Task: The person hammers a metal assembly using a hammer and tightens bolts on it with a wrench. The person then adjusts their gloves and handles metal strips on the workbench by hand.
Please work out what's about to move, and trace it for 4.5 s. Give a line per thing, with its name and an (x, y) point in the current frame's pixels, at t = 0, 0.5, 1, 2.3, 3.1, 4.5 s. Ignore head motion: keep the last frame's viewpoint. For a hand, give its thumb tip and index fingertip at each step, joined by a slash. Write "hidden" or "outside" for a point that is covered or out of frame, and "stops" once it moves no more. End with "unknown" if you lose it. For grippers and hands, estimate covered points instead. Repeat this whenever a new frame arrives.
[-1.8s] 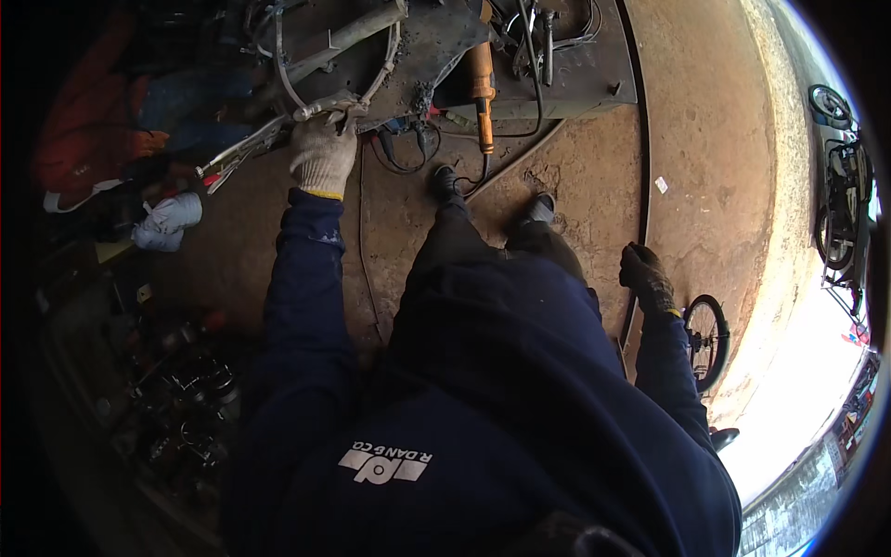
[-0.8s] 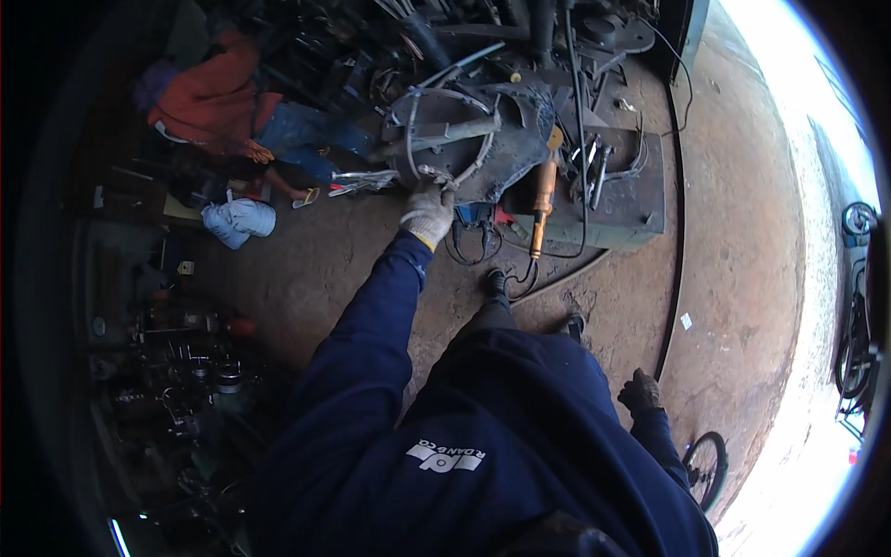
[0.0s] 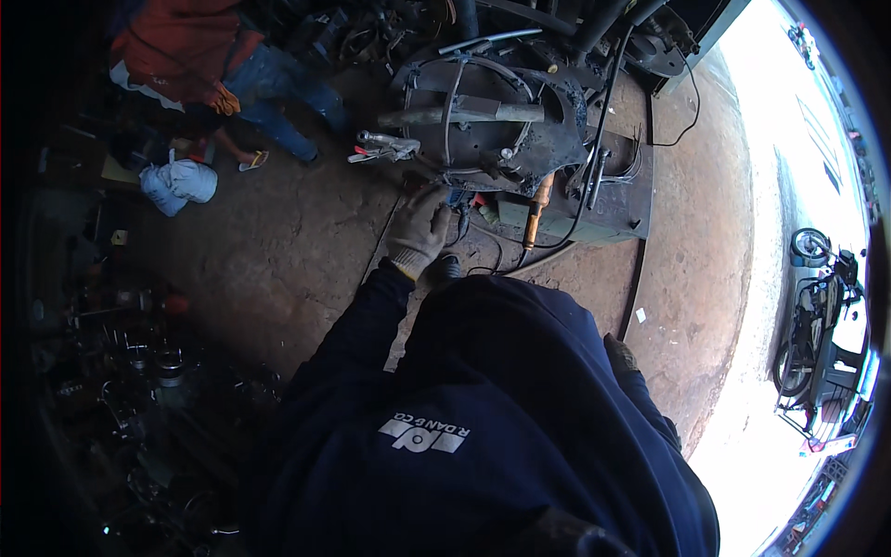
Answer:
steel pipe with flat plate: (462, 111) (462, 111) (462, 111) (472, 125) (485, 129) (439, 148)
left hand: (445, 207)/(444, 190) (389, 164)/(399, 143) (399, 179)/(420, 160) (404, 120)/(414, 103) (406, 122)/(398, 99) (375, 173)/(366, 159)
right hand: (599, 345)/(606, 345) (567, 300)/(560, 311) (540, 320)/(536, 332) (545, 304)/(535, 314) (575, 185)/(580, 186) (591, 189)/(589, 201)

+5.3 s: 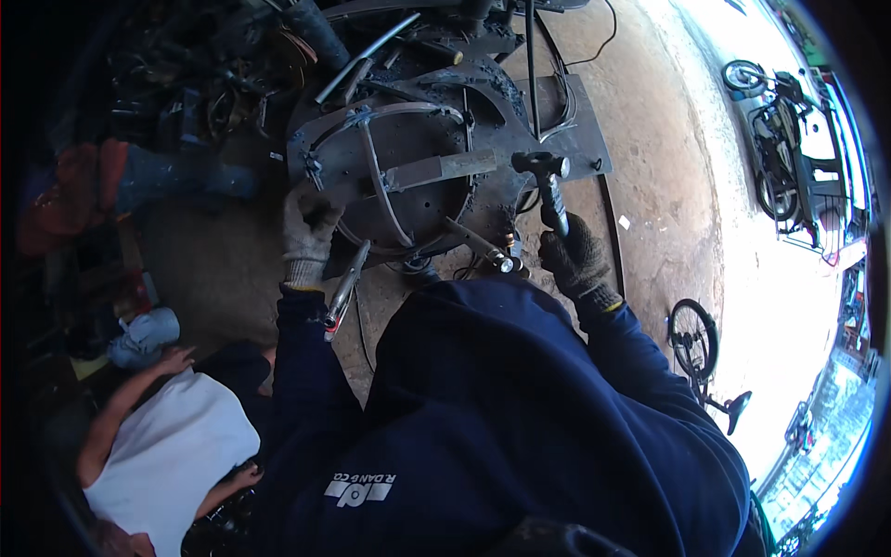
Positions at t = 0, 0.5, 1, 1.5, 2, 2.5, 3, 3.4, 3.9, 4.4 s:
ball-peen hammer with metal handle: (551, 198) (524, 182) (546, 167) (533, 181) (540, 58) (245, 108) (293, 244) (289, 232) (252, 219) (247, 215)
steel pipe with flat plate: (415, 174) (417, 168) (417, 166) (413, 168) (401, 190) (397, 182) stops
left hand: (338, 206)/(310, 184) (343, 199)/(316, 181) (334, 193)/(313, 177) (331, 193)/(312, 177) (314, 162)/(281, 111) (328, 183)/(295, 152) (304, 283)/(301, 285) (297, 269)/(303, 272) (261, 266)/(270, 263) (269, 266)/(280, 265)
right hand: (542, 238)/(544, 219) (527, 228)/(531, 210) (541, 216)/(549, 205) (540, 223)/(549, 212) (504, 101)/(473, 64) (255, 181)/(258, 133) (493, 172)/(481, 131) (489, 166)/(484, 128) (490, 162)/(484, 123) (490, 169)/(486, 132)

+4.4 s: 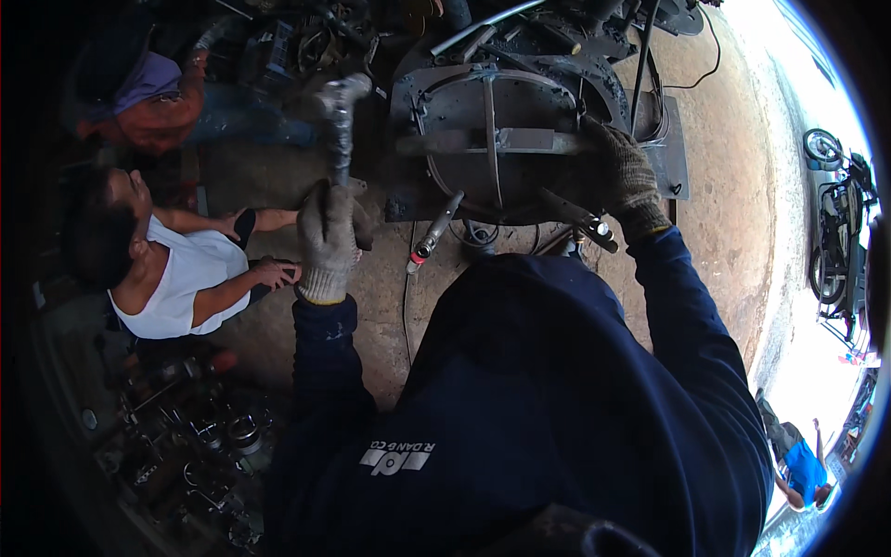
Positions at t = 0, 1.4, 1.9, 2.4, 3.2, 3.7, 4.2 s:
ball-peen hammer with metal handle: (341, 136) (386, 167) (378, 169) (385, 163) (382, 86) (730, 132) (676, 298)
left hand: (354, 189)/(362, 194) (378, 201)/(380, 213) (369, 207)/(377, 207) (379, 203)/(380, 215) (371, 129)/(388, 130) (341, 81)/(353, 63) (432, 117)/(417, 106)
right hand: (582, 156)/(584, 121) (582, 158)/(584, 123) (584, 154)/(582, 120) (586, 147)/(584, 112) (636, 80)/(617, 63) (781, 97)/(755, 63) (694, 257)/(684, 267)

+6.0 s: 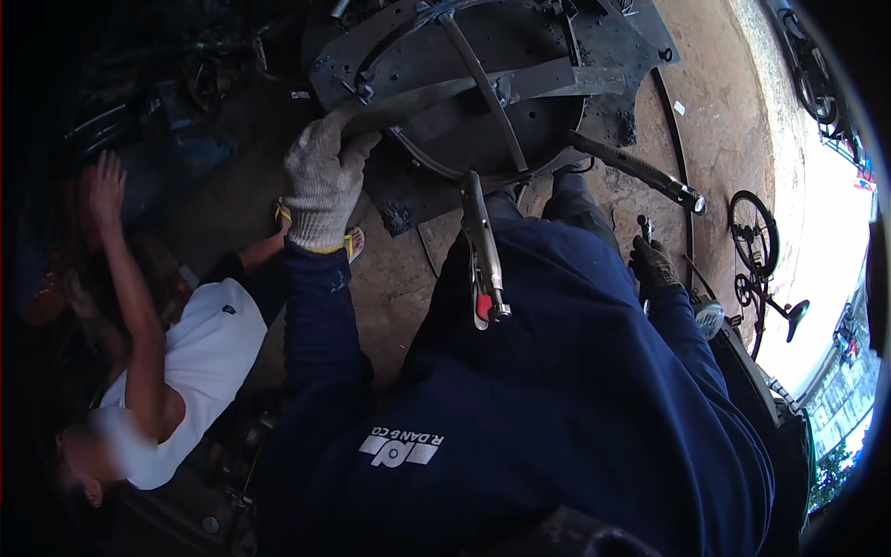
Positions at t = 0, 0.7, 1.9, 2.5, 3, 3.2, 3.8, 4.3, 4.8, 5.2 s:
ball-peen hammer with metal handle: (646, 244) (645, 247) (694, 124) (630, 59) (642, 92) (641, 78) hidden (337, 22) hidden hidden
steel pipe with flat plate: (484, 89) (480, 88) (474, 74) (487, 76) (487, 80) (486, 75) (496, 93) stops
left hand: (368, 136)/(352, 108) (387, 154)/(365, 124) (389, 152)/(351, 133) (392, 155)/(363, 136) (378, 143)/(352, 119) (384, 138)/(355, 115) outside (337, 48)/(320, 40) (427, 39)/(425, 12) (569, 10)/outside
right hand: (635, 236)/(636, 243) (635, 241)/(636, 247) (681, 94)/(668, 88) (578, 28)/(573, 29) (593, 34)/(589, 38) (601, 28)/(594, 32) unknown

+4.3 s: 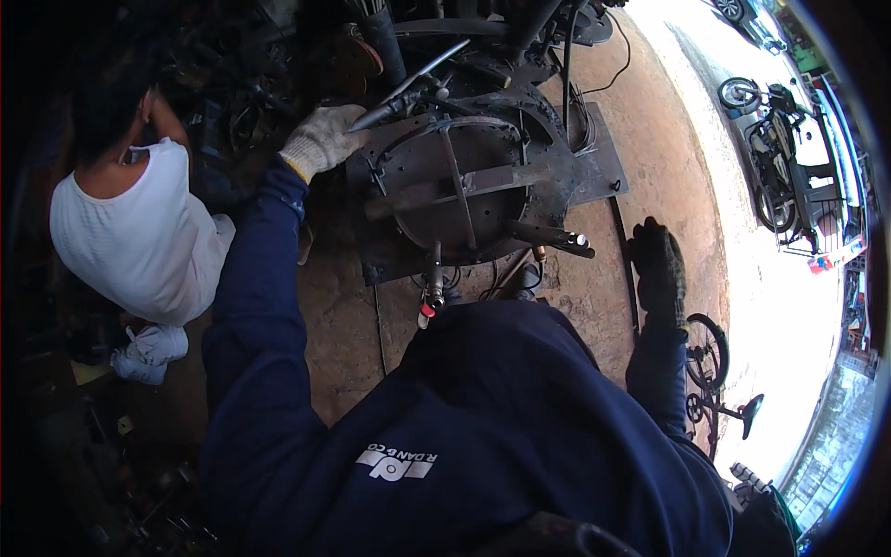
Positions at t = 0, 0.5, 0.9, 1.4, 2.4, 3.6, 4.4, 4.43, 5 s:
ball-peen hammer with metal handle: (379, 114) hidden hidden hidden hidden (440, 134) stops
small steel washer: hidden hidden hidden hidden hidden (453, 156) (458, 216) stops
left hand: (371, 133)/(362, 124) (429, 148)/(433, 128) (493, 117)/(471, 57) (211, 144)/(200, 98) (271, 274)/(266, 266) (355, 254)/(340, 248) stops
right hand: (655, 229)/(641, 222) (646, 284)/(636, 281) (683, 208)/(674, 177) (430, 291)/(388, 259) (458, 82)/(446, 75) (424, 137)/(425, 148) (466, 199)/(450, 211) (469, 199)/(453, 210) (407, 142)/(395, 142)

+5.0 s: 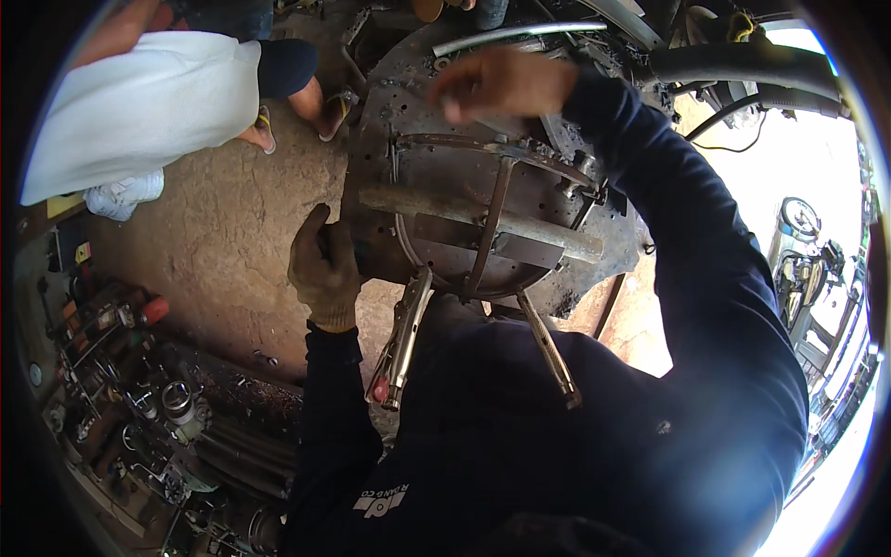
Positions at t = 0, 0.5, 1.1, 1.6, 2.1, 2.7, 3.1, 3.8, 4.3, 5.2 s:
small steel washer: hidden hidden hidden hidden hidden (469, 64) (482, 66) (470, 180) (461, 215) (485, 226)
right hand: (461, 116)/(446, 104) (519, 53)/(497, 47) (494, 48)/(501, 48) (494, 51)/(485, 46) (486, 51)/(474, 47) (485, 71)/(464, 63) (486, 63)/(472, 55) (480, 177)/(469, 177) (467, 232)/(458, 220) (483, 232)/(487, 206)

